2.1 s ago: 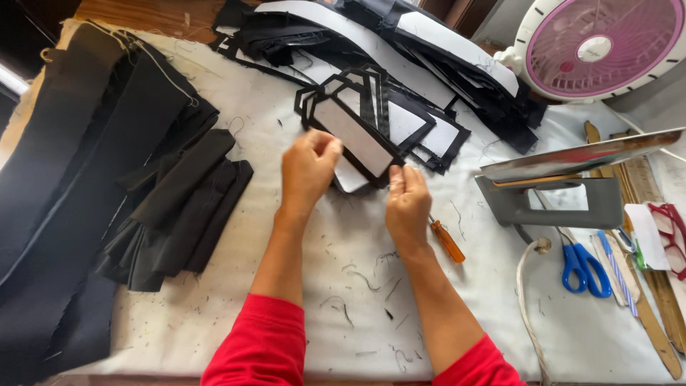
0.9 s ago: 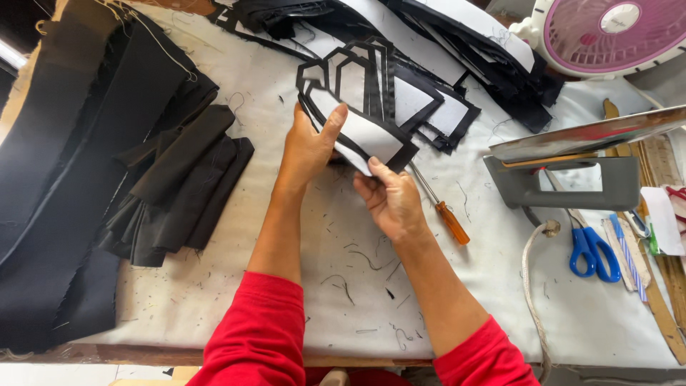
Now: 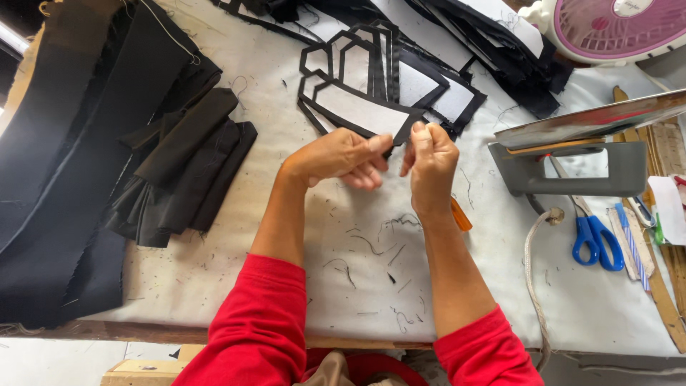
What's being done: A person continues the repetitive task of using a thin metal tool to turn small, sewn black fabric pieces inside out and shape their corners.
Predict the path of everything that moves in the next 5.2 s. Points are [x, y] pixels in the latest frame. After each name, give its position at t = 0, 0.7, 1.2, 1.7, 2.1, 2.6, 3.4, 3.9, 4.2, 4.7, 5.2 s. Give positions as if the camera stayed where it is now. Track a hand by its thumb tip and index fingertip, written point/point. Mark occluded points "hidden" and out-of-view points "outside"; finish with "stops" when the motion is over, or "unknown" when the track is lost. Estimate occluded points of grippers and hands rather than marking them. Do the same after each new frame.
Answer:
black sewn fabric piece with white interfacing: [362, 110] [294, 60] [266, 59] [331, 76] [363, 87] [390, 154] [436, 129] [413, 106] [383, 109] [403, 107] [395, 120]
left hand: [395, 142]/[389, 177] [290, 70]/[284, 79] [261, 72]/[249, 81] [330, 81]/[318, 81] [360, 96]/[350, 83] [397, 152]/[396, 147] [402, 153]/[423, 136] [389, 134]/[387, 124] [370, 131]/[396, 135] [402, 145]/[404, 136] [406, 155]/[403, 153]
right hand: [419, 128]/[412, 158] [349, 171]/[346, 146] [420, 152]/[394, 145] [513, 160]/[487, 150] [549, 193]/[524, 183] [446, 148]/[464, 113] [415, 156]/[425, 125] [428, 152]/[416, 138] [401, 151]/[408, 140] [404, 148]/[409, 140] [407, 159]/[403, 159]

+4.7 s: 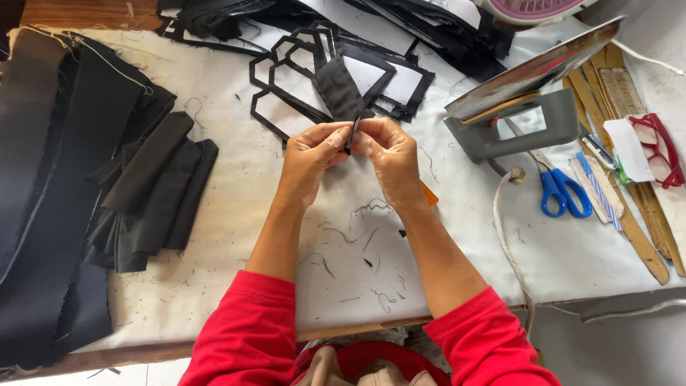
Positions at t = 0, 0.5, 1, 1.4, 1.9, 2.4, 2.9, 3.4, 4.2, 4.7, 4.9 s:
black sewn fabric piece with white interfacing: [343, 99] [339, 112] [336, 115] [337, 120] [333, 118] [331, 115] [329, 114] [334, 115] [344, 99] [286, 92] [273, 87]
orange-handled screwdriver: [427, 191] [427, 191] [427, 191] [427, 191] [427, 191] [427, 191] [427, 191] [427, 191] [427, 191] [427, 191] [387, 157]
left hand: [350, 135]/[351, 126] [355, 143]/[354, 143] [353, 142]/[354, 145] [356, 148]/[358, 152] [351, 147]/[354, 150] [356, 140]/[359, 139] [345, 144]/[343, 145] [362, 148]/[360, 135] [339, 120]/[376, 163] [320, 106]/[323, 113] [304, 101]/[305, 104]
right hand: [352, 137]/[356, 129] [358, 148]/[353, 148] [355, 147]/[356, 147] [356, 151]/[353, 153] [353, 150]/[355, 149] [372, 142]/[368, 142] [362, 147]/[361, 147] [376, 142]/[372, 143] [383, 132]/[380, 134] [374, 162]/[389, 146] [398, 159]/[398, 159]

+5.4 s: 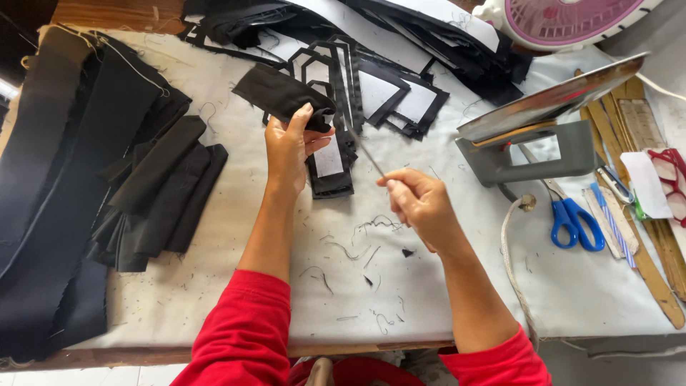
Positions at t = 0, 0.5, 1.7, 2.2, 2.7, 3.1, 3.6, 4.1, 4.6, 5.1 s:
black sewn fabric piece with white interfacing: [284, 96] [292, 100] [323, 25] [423, 120] [407, 198] [411, 141] [473, 146] [457, 201] [439, 147] [422, 161]
orange-handled screwdriver: [386, 180] [370, 191] [387, 186] [387, 232] [340, 259] [344, 222] [340, 228] [337, 233] [334, 239] [357, 222]
left hand: [310, 110]/[306, 114] [321, 113]/[318, 117] [371, 103]/[369, 107] [394, 130]/[379, 104] [413, 145]/[396, 113] [378, 152]/[373, 81] [394, 126]/[423, 102] [442, 148]/[441, 143] [421, 140]/[413, 121] [404, 152]/[394, 113]
right hand: [394, 190]/[383, 188] [381, 198]/[368, 196] [379, 178]/[367, 174] [382, 195]/[370, 176] [435, 144]/[442, 100] [434, 139]/[429, 105] [420, 140]/[420, 122] [420, 142]/[429, 134] [405, 162]/[447, 126] [430, 137]/[424, 155]

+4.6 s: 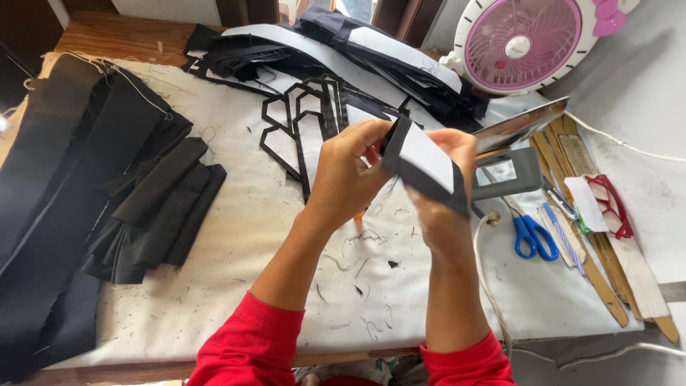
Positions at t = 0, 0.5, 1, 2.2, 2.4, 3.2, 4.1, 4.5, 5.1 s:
black sewn fabric piece with white interfacing: [424, 163] [410, 175] [406, 150] [399, 130] [401, 130] [445, 159] [392, 152] [347, 145] [402, 159]
orange-handled screwdriver: [361, 214] [373, 206] [359, 215] [362, 217] [366, 211] [367, 220] [361, 200] [358, 193] [371, 207]
left hand: [409, 157]/[403, 142] [395, 167]/[388, 135] [407, 159]/[408, 150] [408, 161]/[412, 156] [415, 164]/[415, 167] [415, 197]/[408, 188] [391, 176]/[394, 171] [355, 169]/[361, 167] [383, 199]/[374, 144]
right hand: [397, 175]/[430, 146] [416, 156]/[412, 170] [378, 175]/[370, 169] [402, 176]/[385, 159] [406, 176]/[399, 151] [425, 168]/[402, 166] [370, 190]/[366, 178] [404, 183]/[397, 162] [387, 188]/[374, 187]

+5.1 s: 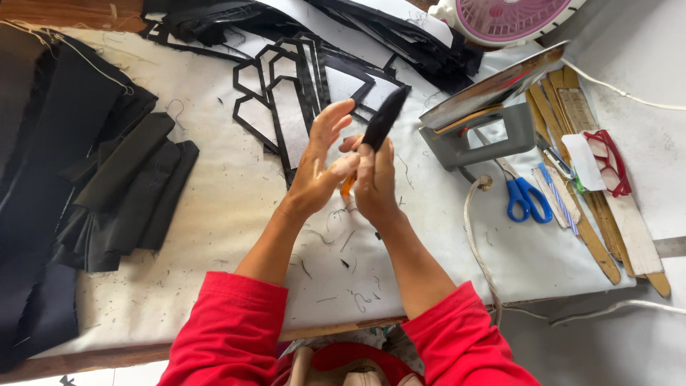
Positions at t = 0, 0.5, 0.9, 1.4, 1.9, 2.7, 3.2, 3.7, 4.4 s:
black sewn fabric piece with white interfacing: [382, 123] [313, 108] [307, 111] [230, 96] [236, 94] [321, 114] [321, 115] [322, 111] [303, 129]
orange-handled screwdriver: [352, 177] [340, 173] [344, 178] [360, 166] [354, 176] [364, 170] [366, 171] [367, 163] [364, 171]
left hand: [360, 168]/[350, 108] [331, 129]/[342, 132] [311, 115]/[332, 120] [228, 90]/[243, 87] [238, 90]/[248, 84] [333, 105]/[339, 111] [321, 100]/[340, 108] [294, 98]/[316, 79] [269, 91]/[294, 91]
right hand: [367, 155]/[354, 155] [338, 184]/[337, 175] [346, 184]/[337, 192] [378, 184]/[366, 192] [371, 191]/[357, 199] [357, 175]/[365, 150] [359, 176]/[361, 139] [362, 168]/[367, 139] [365, 183]/[368, 168]

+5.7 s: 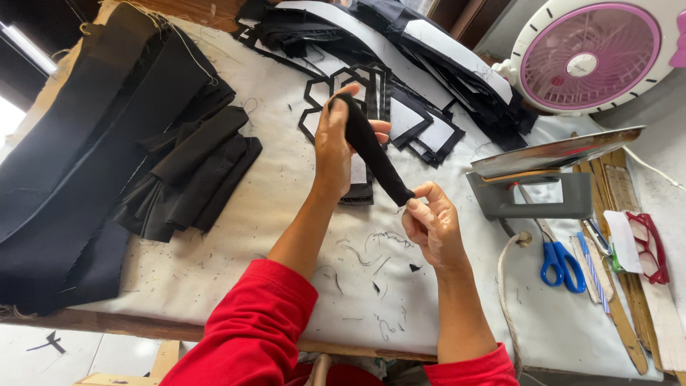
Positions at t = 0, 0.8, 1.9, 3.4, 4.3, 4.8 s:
black sewn fabric piece with white interfacing: [371, 150] [379, 153] [384, 160] [386, 164] [374, 165] [369, 164]
orange-handled screwdriver: [415, 204] [414, 211] [429, 214] [426, 210] [413, 212] [409, 216]
left hand: [338, 110]/[358, 94] [355, 116]/[380, 124] [353, 115]/[392, 136] [381, 130]/[395, 137] [348, 131]/[371, 136] [349, 129]/[367, 136]
right hand: [414, 206]/[413, 201] [414, 204]/[409, 202] [434, 211]/[426, 209] [429, 207]/[424, 208] [415, 205]/[412, 206] [409, 206]/[403, 210]

